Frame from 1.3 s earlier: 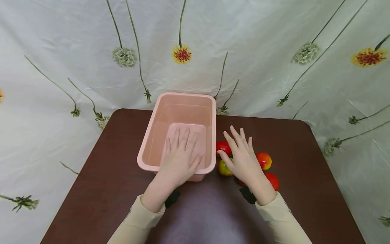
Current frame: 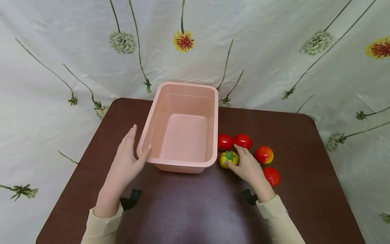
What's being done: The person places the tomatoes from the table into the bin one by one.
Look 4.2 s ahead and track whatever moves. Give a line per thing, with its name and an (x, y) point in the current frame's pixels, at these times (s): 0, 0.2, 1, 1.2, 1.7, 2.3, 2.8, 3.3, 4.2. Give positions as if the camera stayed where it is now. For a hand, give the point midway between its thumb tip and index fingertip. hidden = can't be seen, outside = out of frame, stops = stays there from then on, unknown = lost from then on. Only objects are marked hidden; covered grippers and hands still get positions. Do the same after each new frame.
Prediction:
yellow-red tomato with green stem: (229, 160) (229, 160) (228, 159) (228, 159) (226, 159) (230, 151) (237, 133) (217, 122) (195, 146)
left hand: (136, 135) (136, 138) (138, 142) (139, 142) (140, 144) (141, 144) stops
right hand: (222, 153) (222, 154) (221, 154) (219, 154) (218, 158) (220, 150) (228, 131) (208, 122) (185, 147)

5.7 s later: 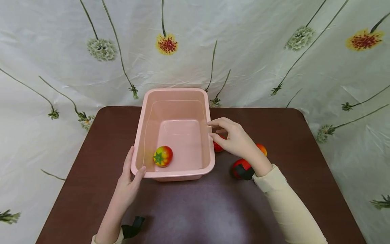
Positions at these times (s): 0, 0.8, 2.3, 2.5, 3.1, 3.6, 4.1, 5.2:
red tomato: (242, 169) (242, 169) (237, 169) (237, 170) (237, 162) (239, 143) (229, 129) (194, 136)
right hand: (201, 130) (224, 132) (225, 164) (224, 166) (225, 158) (227, 139) (217, 123) (180, 134)

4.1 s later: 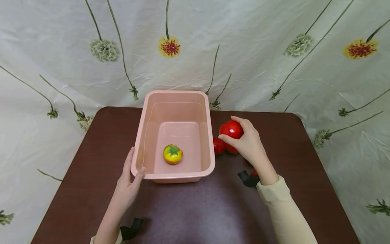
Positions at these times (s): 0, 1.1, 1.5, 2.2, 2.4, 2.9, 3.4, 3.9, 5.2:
red tomato: (231, 131) (195, 138) (190, 145) (189, 153) (191, 166) stops
right hand: (218, 126) (181, 135) (176, 143) (176, 152) (176, 154) (177, 151) (192, 143) (214, 137) (256, 161)

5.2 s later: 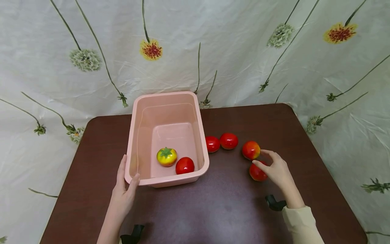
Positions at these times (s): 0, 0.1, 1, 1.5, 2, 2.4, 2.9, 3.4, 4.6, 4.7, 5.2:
red tomato with yellow top: (258, 171) (258, 171) (258, 169) (254, 161) (229, 138) (205, 128) (186, 131) (178, 142) (174, 133) stops
right hand: (249, 155) (250, 158) (250, 166) (246, 156) (225, 133) (202, 123) (183, 126) (171, 139) (173, 145) (174, 144) (188, 134)

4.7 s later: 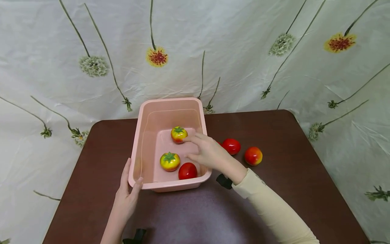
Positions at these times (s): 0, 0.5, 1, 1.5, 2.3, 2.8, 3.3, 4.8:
orange-red and yellow tomato: (253, 156) (253, 156) (253, 156) (253, 156) (253, 156) (251, 154) (250, 155) (246, 146)
right hand: (177, 148) (192, 138) (217, 135) (234, 138) (239, 145) (241, 151) (241, 153) (237, 142)

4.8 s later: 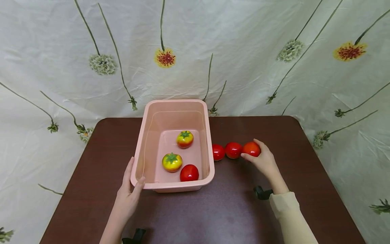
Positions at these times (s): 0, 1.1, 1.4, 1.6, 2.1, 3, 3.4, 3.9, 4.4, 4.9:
orange-red and yellow tomato: (251, 150) (230, 134) (221, 131) (216, 132) (200, 139) (190, 149) stops
right hand: (241, 146) (221, 128) (213, 126) (206, 126) (188, 134) (179, 147) (178, 150) (182, 142) (193, 137) (212, 131)

